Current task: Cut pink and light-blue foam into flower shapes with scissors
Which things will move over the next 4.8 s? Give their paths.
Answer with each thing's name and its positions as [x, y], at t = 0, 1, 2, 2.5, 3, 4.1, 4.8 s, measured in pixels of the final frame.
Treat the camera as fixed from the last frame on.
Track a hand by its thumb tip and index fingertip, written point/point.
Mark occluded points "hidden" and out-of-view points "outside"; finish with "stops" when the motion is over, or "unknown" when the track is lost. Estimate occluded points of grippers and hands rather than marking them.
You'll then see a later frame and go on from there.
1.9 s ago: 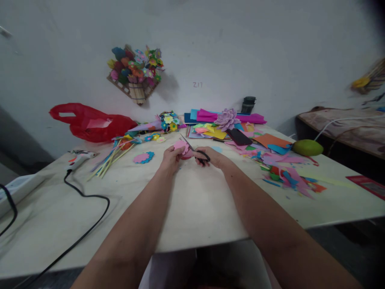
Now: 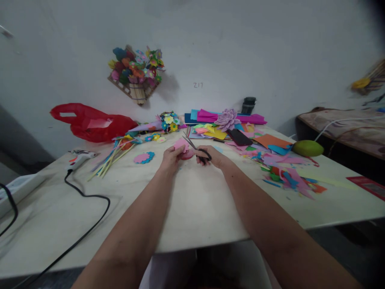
black-handled scissors: [197, 150] [203, 143] [204, 142] [199, 144] [204, 144] [204, 148] [197, 153]
pink foam flower cutout: [182, 146] [194, 151] [190, 147] [192, 146] [162, 144] [144, 157] [144, 157]
left hand: [187, 146]/[183, 147] [193, 155]/[191, 148] [191, 145]/[186, 152] [191, 144]/[188, 149] [157, 142]/[158, 146] [187, 153]/[181, 150] [185, 156]/[181, 152]
right hand: [192, 152]/[196, 156] [195, 147]/[198, 143] [196, 148]/[199, 141] [191, 150]/[194, 146] [195, 144]/[199, 146] [203, 152]/[207, 147] [199, 157]/[202, 155]

